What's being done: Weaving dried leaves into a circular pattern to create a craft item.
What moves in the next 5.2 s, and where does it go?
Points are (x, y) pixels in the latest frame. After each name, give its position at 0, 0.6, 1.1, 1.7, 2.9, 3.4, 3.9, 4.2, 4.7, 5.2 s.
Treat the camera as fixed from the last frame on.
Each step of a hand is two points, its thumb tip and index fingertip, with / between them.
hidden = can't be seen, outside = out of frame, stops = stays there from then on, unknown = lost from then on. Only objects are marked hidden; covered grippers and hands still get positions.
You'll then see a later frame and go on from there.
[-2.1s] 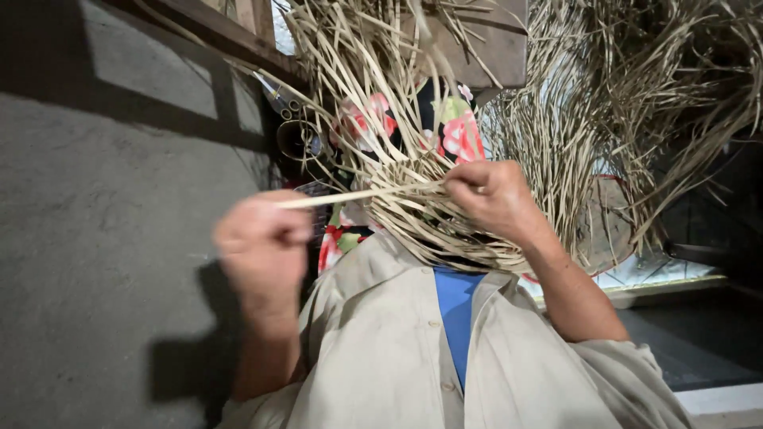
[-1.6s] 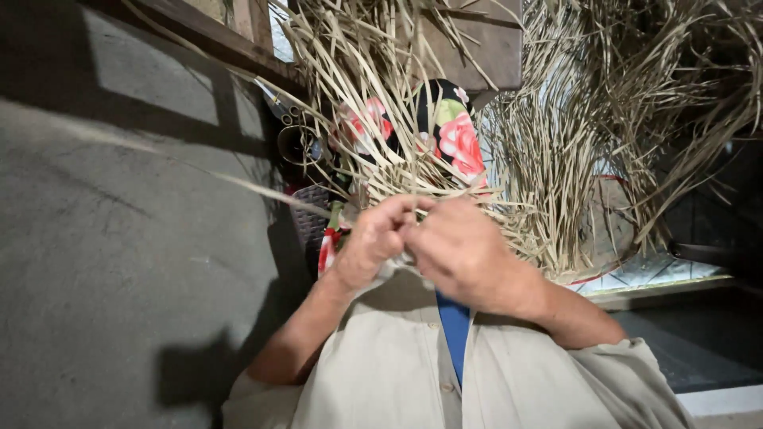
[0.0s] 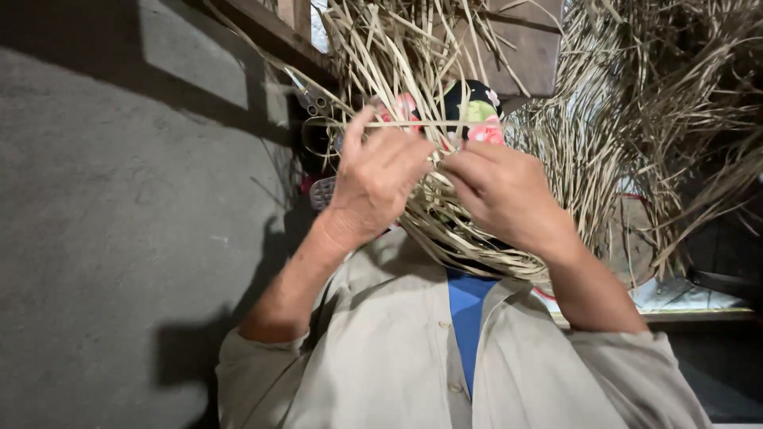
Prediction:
left hand: (432, 154)/(429, 142) (384, 175)/(383, 180) (394, 173)/(394, 173) (389, 167)/(388, 170) (387, 167)/(385, 159) (391, 164)/(396, 166) (402, 181)/(395, 172) (396, 162)/(393, 173) (392, 163)/(394, 176) (400, 176)/(401, 172)
right hand: (453, 175)/(442, 170) (519, 64)/(525, 57) (411, 193)/(414, 195) (408, 194)/(399, 191) (389, 158)/(378, 160) (400, 178)/(391, 178) (369, 154)/(374, 155) (407, 157)/(423, 160) (421, 169)/(428, 174) (382, 208)/(391, 188)

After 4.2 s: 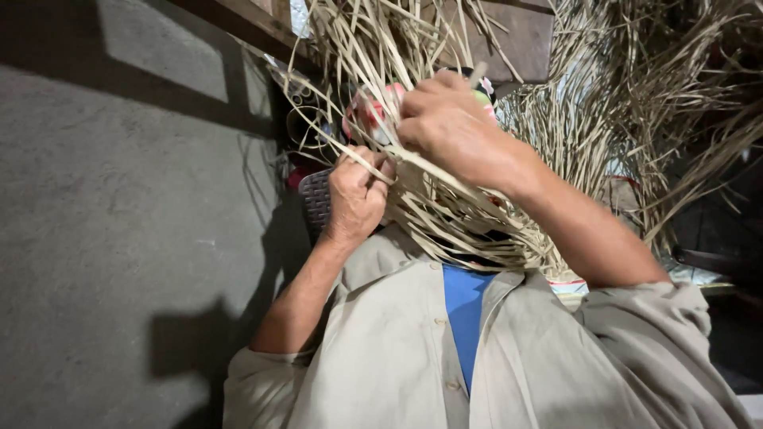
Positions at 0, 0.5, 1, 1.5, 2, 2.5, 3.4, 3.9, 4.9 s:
left hand: (389, 160)/(386, 171) (384, 161)/(387, 174) (393, 173)/(393, 169) (396, 163)/(384, 187) (327, 111)/(329, 117) (418, 173)/(385, 166) (419, 168)/(413, 159) (424, 165)/(423, 163) (297, 114)/(256, 105)
right hand: (400, 154)/(417, 158) (415, 166)/(423, 171) (376, 210)/(385, 188) (624, 185)/(670, 146) (417, 219)/(413, 213) (416, 214)/(419, 211) (433, 209)/(448, 159) (433, 201)/(428, 199) (447, 208)/(434, 189)

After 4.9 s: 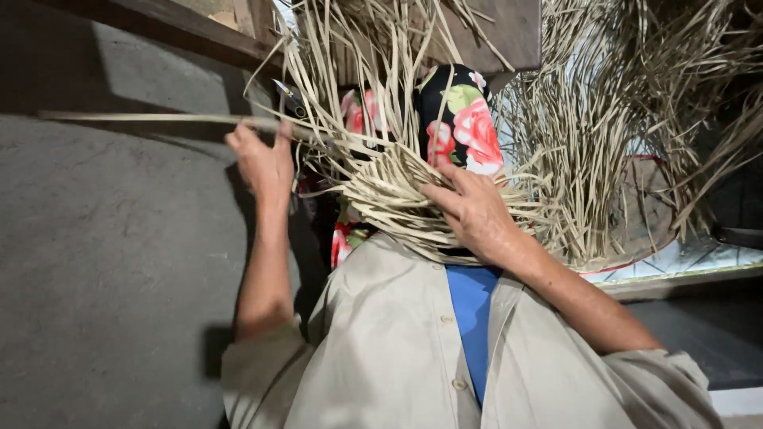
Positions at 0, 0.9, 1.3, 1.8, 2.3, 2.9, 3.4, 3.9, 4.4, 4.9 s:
partly woven dried-leaf craft piece: (399, 186) (395, 200) (394, 189) (384, 172) (394, 179) (399, 193) (410, 189) (408, 187) (413, 181) (417, 180)
left hand: (289, 130)/(250, 125) (371, 152)/(359, 147) (407, 247)/(404, 230) (382, 203)/(392, 198) (388, 224)/(401, 214) (386, 207)/(338, 202) (383, 210)/(360, 220) (371, 185)/(355, 193) (385, 172)/(363, 185) (398, 164)/(366, 185)
right hand: (440, 208)/(423, 189) (425, 242)/(427, 172) (433, 183)/(431, 170) (416, 135)/(428, 156) (451, 183)/(412, 166) (437, 216)/(456, 137) (456, 199)/(451, 152) (449, 195)/(446, 152) stops

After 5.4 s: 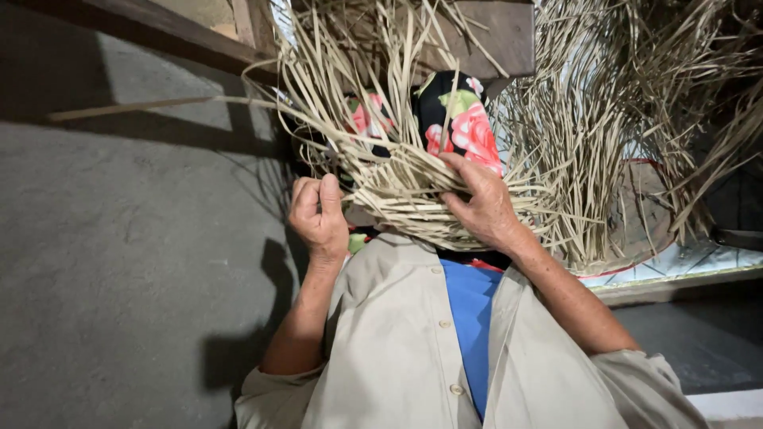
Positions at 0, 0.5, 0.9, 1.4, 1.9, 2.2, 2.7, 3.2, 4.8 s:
partly woven dried-leaf craft piece: (403, 184) (408, 179) (414, 174) (432, 156) (433, 156) (435, 159) (427, 164) (420, 174) (419, 191)
left hand: (326, 175)/(335, 199) (336, 176)/(347, 185) (336, 202)/(343, 216) (376, 191)/(381, 175) (402, 182)/(393, 173) (407, 184)/(390, 180) (399, 180)/(379, 188) (387, 173)/(370, 193) (379, 187)/(382, 181)
right hand: (444, 194)/(441, 154) (427, 243)/(435, 151) (446, 194)/(444, 171) (465, 168)/(462, 174) (462, 167)/(459, 174) (459, 169)/(456, 170) (449, 179)/(450, 172) (445, 183)/(447, 178) unknown

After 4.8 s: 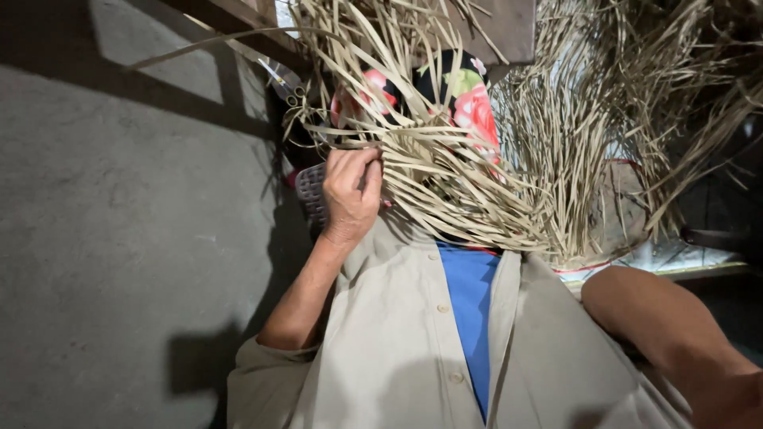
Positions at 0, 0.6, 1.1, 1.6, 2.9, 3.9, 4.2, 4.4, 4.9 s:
partly woven dried-leaf craft piece: (415, 164) (414, 159) (411, 152) (404, 161) (401, 156) (399, 169) (397, 162) (398, 161) (390, 160)
left hand: (375, 160)/(378, 153) (380, 163)/(383, 157) (385, 161)/(389, 146) (383, 162)/(384, 159) (381, 164)/(382, 160) (367, 164)/(367, 176) (372, 159)/(375, 163) (376, 156)/(371, 154) (369, 154)/(365, 157)

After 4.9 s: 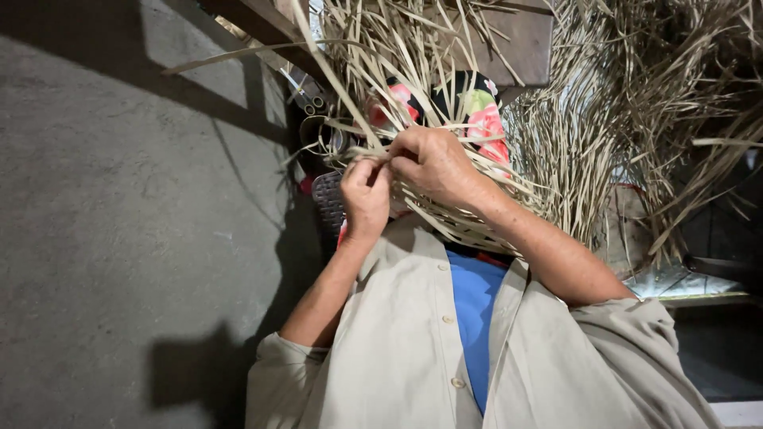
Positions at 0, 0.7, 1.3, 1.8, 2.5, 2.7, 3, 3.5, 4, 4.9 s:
left hand: (392, 163)/(388, 166) (389, 154)/(389, 170) (396, 169)/(374, 156) (398, 179)/(392, 172) (380, 182)/(383, 177) (384, 166)/(372, 168) (385, 175)/(385, 172) (389, 166)/(391, 164) (388, 169)/(390, 164) (391, 167)/(389, 176)
right hand: (393, 164)/(393, 159) (370, 266)/(341, 257) (410, 180)/(416, 173) (411, 180)/(417, 179) (379, 169)/(374, 167) (377, 167)/(373, 161) (382, 166)/(377, 159) (402, 178)/(401, 171) (409, 184)/(422, 184) (405, 204)/(404, 180)

